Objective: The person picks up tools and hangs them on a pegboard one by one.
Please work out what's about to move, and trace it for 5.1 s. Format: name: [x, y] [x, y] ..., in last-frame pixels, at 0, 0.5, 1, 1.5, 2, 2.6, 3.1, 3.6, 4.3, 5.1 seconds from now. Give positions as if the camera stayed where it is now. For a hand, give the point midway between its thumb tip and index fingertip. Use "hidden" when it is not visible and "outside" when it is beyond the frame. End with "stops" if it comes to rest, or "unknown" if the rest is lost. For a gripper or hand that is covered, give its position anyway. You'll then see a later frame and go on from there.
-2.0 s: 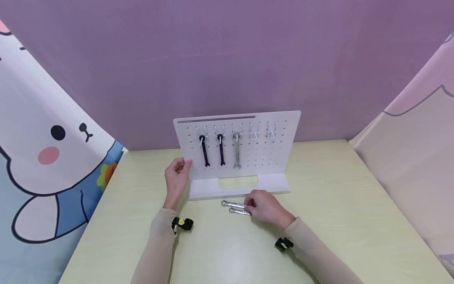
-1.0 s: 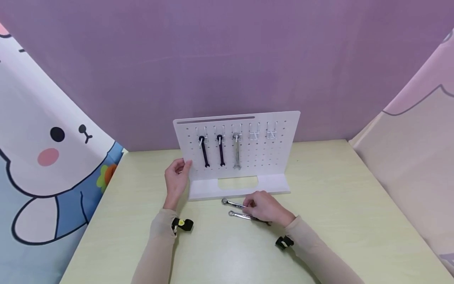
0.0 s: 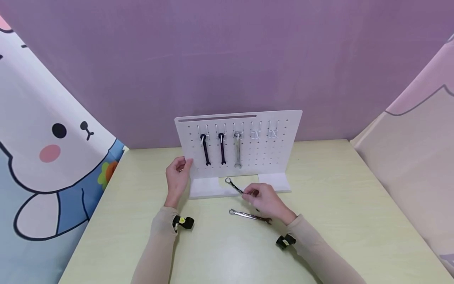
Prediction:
larger silver combination wrench: [243, 194] [245, 189] [247, 186] [249, 182] [251, 179] [256, 170] [259, 167] [260, 163] [259, 161] [259, 158]
right hand: [241, 198] [243, 193] [245, 189] [247, 184] [249, 180] [254, 172] [257, 167] [258, 162] [257, 160] [258, 156]

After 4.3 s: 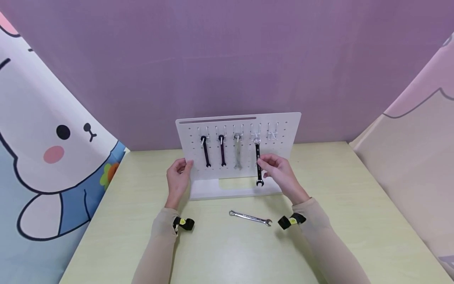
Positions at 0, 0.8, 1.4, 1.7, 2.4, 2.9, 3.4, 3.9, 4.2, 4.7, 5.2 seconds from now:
larger silver combination wrench: [259, 163] [258, 159] [256, 156] [256, 154] [254, 152] stops
right hand: [257, 161] [257, 157] [256, 155] [255, 153] [255, 151] [255, 152] [256, 152] [256, 158] [255, 167] [249, 190] [245, 206]

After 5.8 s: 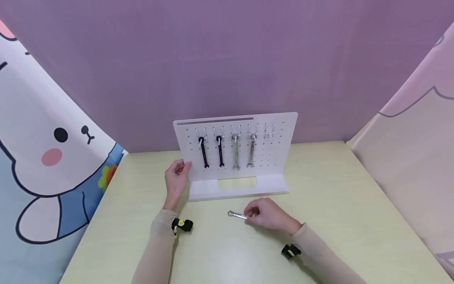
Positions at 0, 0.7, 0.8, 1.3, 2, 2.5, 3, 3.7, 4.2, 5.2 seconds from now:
smaller silver combination wrench: [248, 218] [248, 219] [249, 219] [250, 219] [251, 212] [247, 209] [249, 197] [255, 186] [262, 177] [272, 166]
right hand: [243, 221] [245, 221] [245, 222] [246, 223] [246, 213] [244, 209] [246, 196] [252, 184] [260, 176] [271, 164]

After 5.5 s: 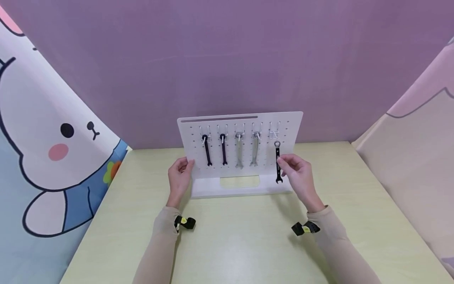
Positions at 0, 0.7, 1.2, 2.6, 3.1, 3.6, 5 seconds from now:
smaller silver combination wrench: [278, 163] [281, 159] [280, 158] [278, 156] [276, 154] [276, 153] [272, 149]
right hand: [277, 160] [279, 156] [279, 154] [277, 152] [275, 150] stops

